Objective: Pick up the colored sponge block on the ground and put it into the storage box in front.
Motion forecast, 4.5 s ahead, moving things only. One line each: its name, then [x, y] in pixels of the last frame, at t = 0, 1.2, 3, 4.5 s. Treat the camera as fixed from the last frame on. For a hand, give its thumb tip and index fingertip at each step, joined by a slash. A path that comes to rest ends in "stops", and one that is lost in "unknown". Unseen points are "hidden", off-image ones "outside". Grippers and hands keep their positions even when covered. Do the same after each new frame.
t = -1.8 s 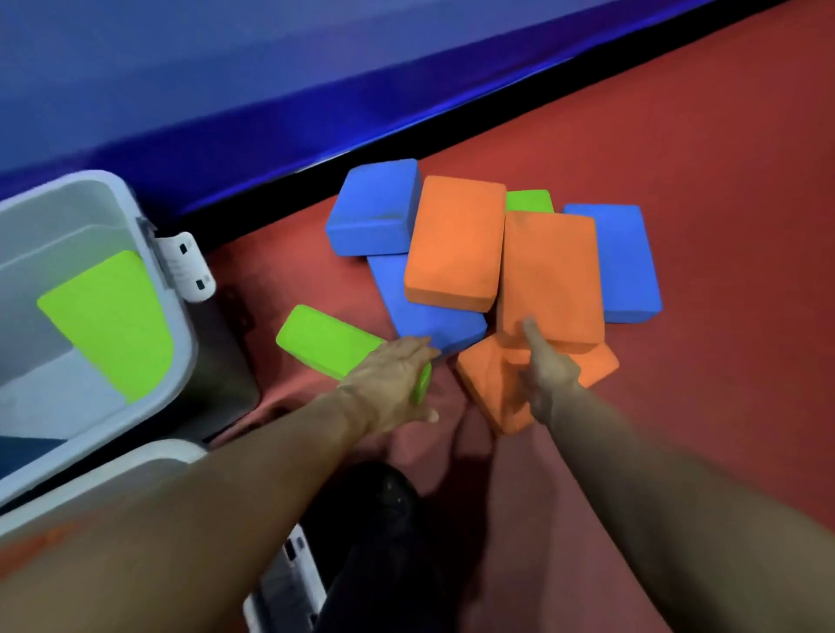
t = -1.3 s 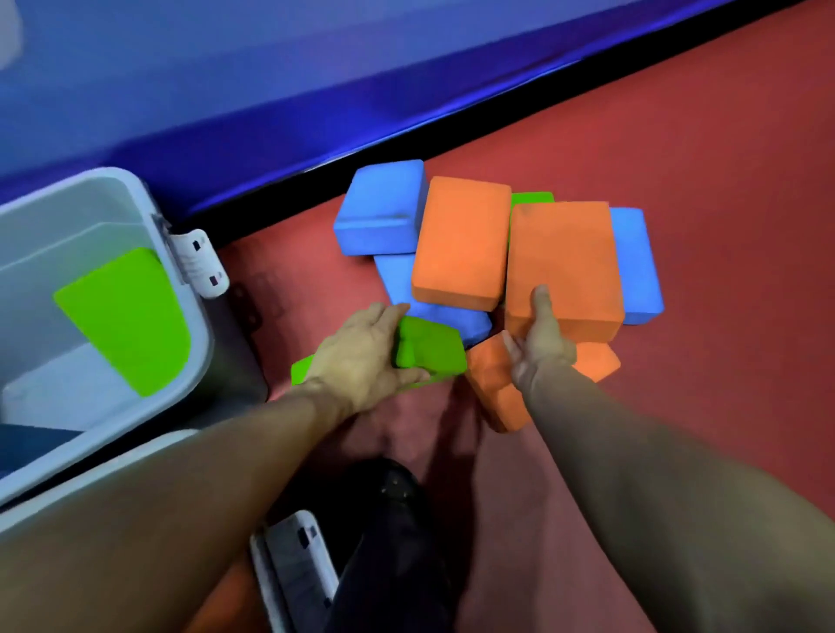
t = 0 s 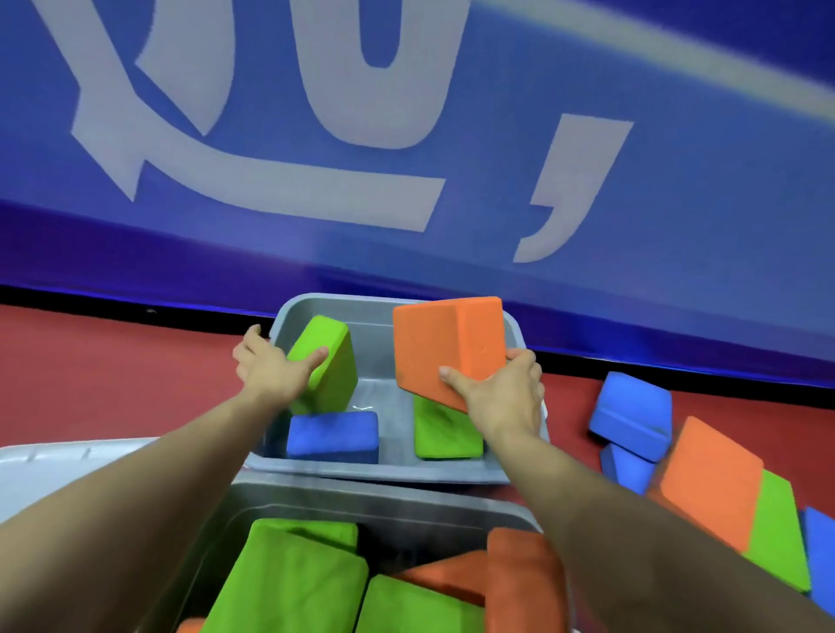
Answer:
orange sponge block: [447, 350] [403, 424] stops
orange sponge block: [707, 483] [707, 483] [685, 498] [425, 334]
orange sponge block: outside outside outside [461, 415]
left hand: [325, 350]/[257, 334] [585, 421]/[546, 402] [745, 501]/[718, 506] [440, 383]/[437, 407]
right hand: [442, 368]/[505, 354] [610, 454]/[628, 431] outside [519, 450]/[533, 426]

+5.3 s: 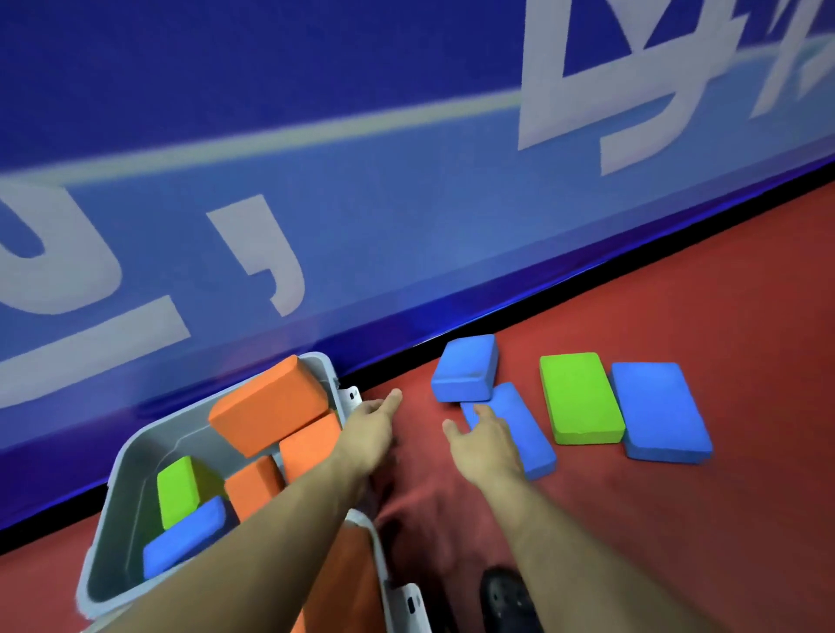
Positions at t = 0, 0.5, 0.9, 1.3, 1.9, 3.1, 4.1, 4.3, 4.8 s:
blue sponge block: [466, 368] [466, 368] [466, 364] [461, 362] [304, 341] [125, 470] [157, 508] stops
blue sponge block: [517, 428] [517, 428] [501, 428] [498, 428] [438, 381] [274, 421] [241, 446] [252, 444] [252, 444]
left hand: [399, 390]/[402, 414] [461, 389]/[458, 403] [462, 366]/[454, 386] [455, 365]/[445, 381] [256, 358]/[242, 378] [60, 477]/[49, 526] [183, 448]/[168, 448] [246, 421]/[232, 422] [482, 394]/[455, 400]
right hand: [450, 417]/[478, 405] [491, 406]/[523, 406] [499, 444]/[536, 440] [495, 445]/[531, 436] [419, 380]/[474, 393] [268, 442]/[269, 453] [240, 434]/[250, 437] [294, 429]/[316, 413] [540, 407]/[582, 404]

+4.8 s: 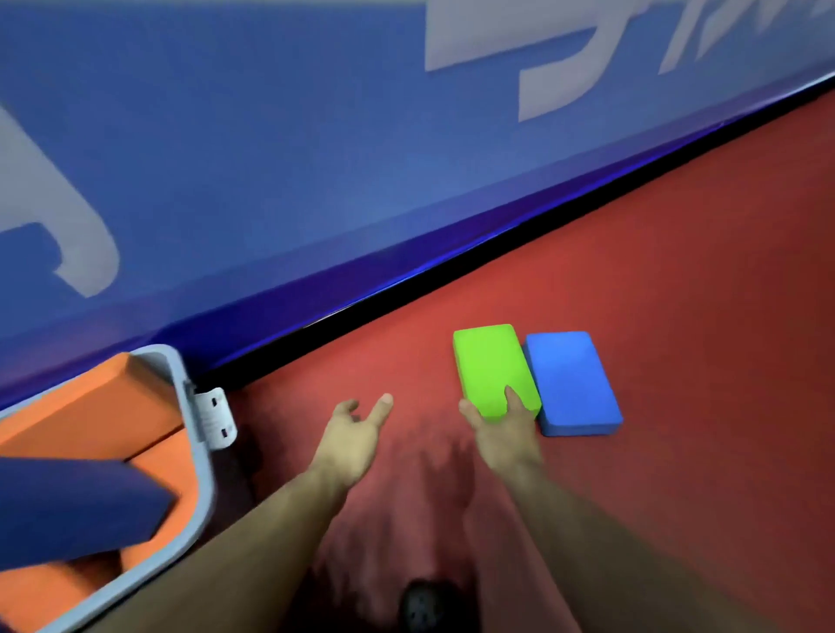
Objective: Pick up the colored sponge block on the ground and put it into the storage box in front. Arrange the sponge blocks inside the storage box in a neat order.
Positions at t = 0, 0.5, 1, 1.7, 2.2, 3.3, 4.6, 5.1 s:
green sponge block: [494, 369] [497, 369] [485, 362] [341, 331] outside outside stops
blue sponge block: [573, 382] [570, 374] [563, 377] [464, 345] [87, 406] [158, 477] stops
left hand: [391, 392]/[358, 398] [499, 385]/[457, 401] [492, 374]/[456, 389] [320, 364]/[317, 391] outside outside outside outside
right hand: [462, 400]/[508, 390] [555, 383]/[622, 389] [553, 391]/[603, 405] [467, 376]/[510, 387] [51, 433]/[16, 507] outside outside outside

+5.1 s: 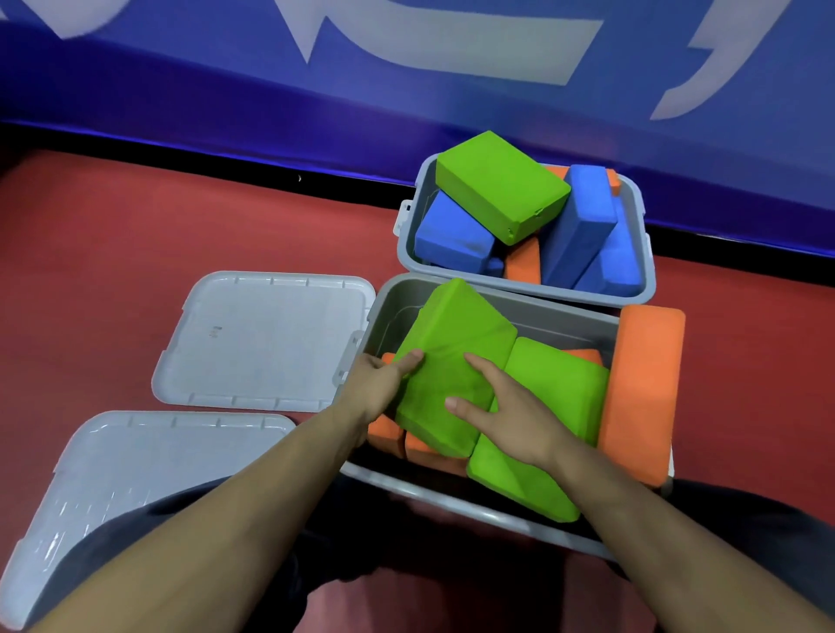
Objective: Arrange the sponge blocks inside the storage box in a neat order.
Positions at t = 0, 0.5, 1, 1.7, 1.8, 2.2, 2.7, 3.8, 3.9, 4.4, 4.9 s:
large scuffed green sponge block: [453, 365] [472, 345] [389, 278] [343, 257] [344, 259] [328, 258] [336, 261] [373, 273] [403, 276] [481, 366] [499, 442]
orange sponge block: [434, 456] [434, 456] [434, 456] [424, 435] [424, 435] [429, 450] [426, 449] [442, 436] stops
left hand: [425, 349]/[394, 371] [481, 379]/[463, 326] [420, 291]/[382, 275] [362, 256]/[353, 251] [363, 258]/[356, 255] [351, 252]/[342, 250] [360, 256]/[349, 253] [379, 265]/[358, 270] [388, 264]/[350, 269] [415, 320]/[425, 332] [445, 397]/[412, 425]
right hand: [446, 401]/[463, 350] [490, 359]/[497, 331] [467, 288]/[445, 292] [428, 471]/[426, 407] [429, 468]/[428, 407] [430, 462]/[430, 415] [452, 474]/[427, 420] [463, 292]/[462, 301] [487, 272]/[483, 285] [571, 340]/[582, 317] [514, 394]/[544, 369]

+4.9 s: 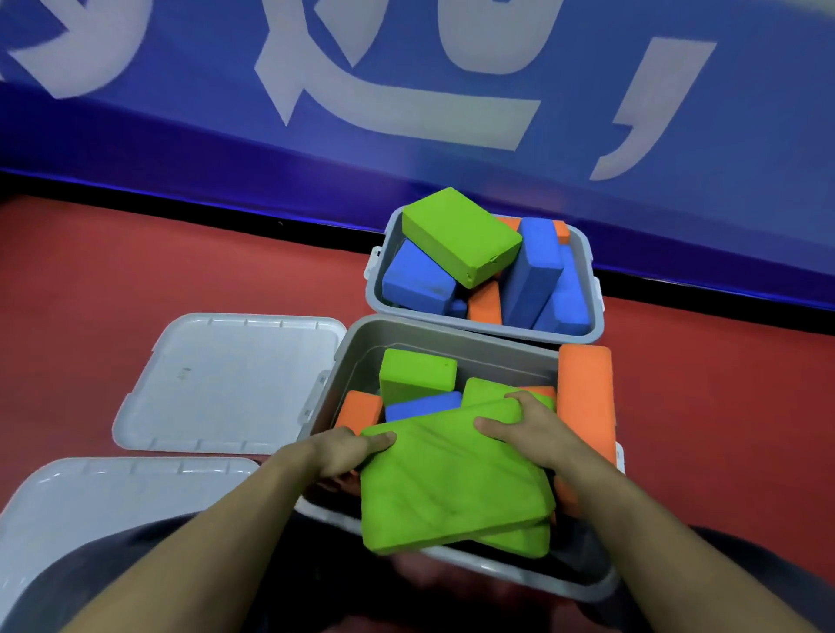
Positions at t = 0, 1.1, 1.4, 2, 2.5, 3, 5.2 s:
large scuffed green sponge block: [453, 475] [485, 403] stops
orange sponge block: [357, 418] [359, 430] [360, 423] [370, 427] [364, 434] stops
orange sponge block: [405, 473] [405, 473] [405, 473] [405, 473] [402, 480] [404, 481] [402, 491]
blue sponge block: [423, 407] [407, 416] [397, 419] [417, 418] [420, 404] stops
left hand: [400, 431]/[373, 461] [374, 426]/[346, 416] [380, 444]/[342, 413] [386, 445]/[355, 430] stops
right hand: [467, 427]/[498, 404] [400, 414]/[408, 390] [400, 441]/[392, 400] [423, 437]/[417, 401] [402, 472]/[398, 455] [403, 473]/[393, 460] [389, 499]/[396, 471]

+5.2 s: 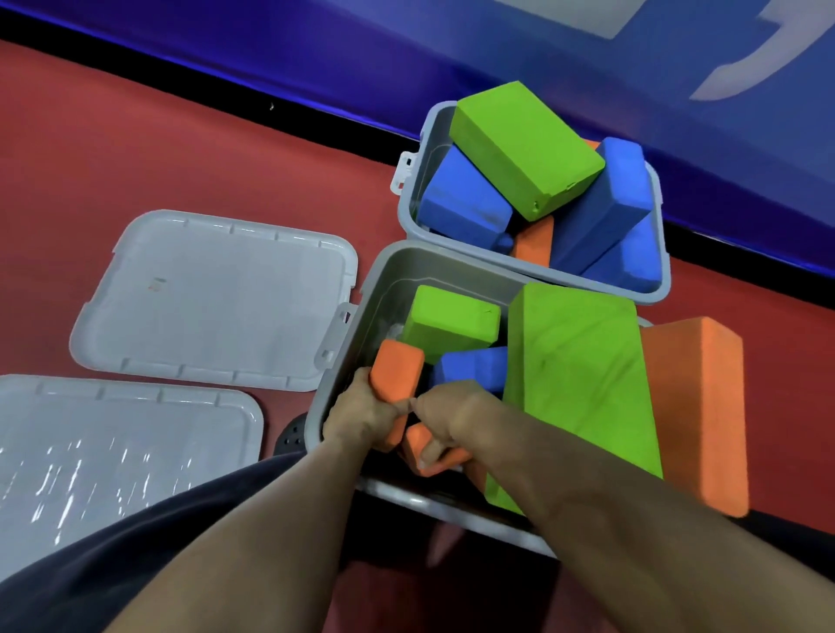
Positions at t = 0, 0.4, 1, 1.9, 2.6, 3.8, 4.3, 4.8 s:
orange sponge block: [394, 385] [396, 385] [396, 389] [398, 394] [387, 392] [409, 411] [407, 410] [432, 448]
orange sponge block: [436, 450] [434, 444] [447, 442] [458, 428] [463, 421] [453, 426] [450, 423] [482, 462]
left hand: [417, 400]/[378, 376] [417, 400]/[378, 379] [420, 402]/[381, 379] [419, 411]/[382, 384] [412, 406]/[372, 383] [427, 421]/[391, 384] [424, 419]/[387, 386] [526, 337]/[470, 279]
right hand: [428, 463]/[430, 428] [426, 480]/[419, 426] [460, 468]/[424, 432] [442, 394]/[494, 406] [425, 400]/[469, 449] [440, 428]/[469, 424] [441, 420]/[482, 408] [545, 362]/[567, 310]

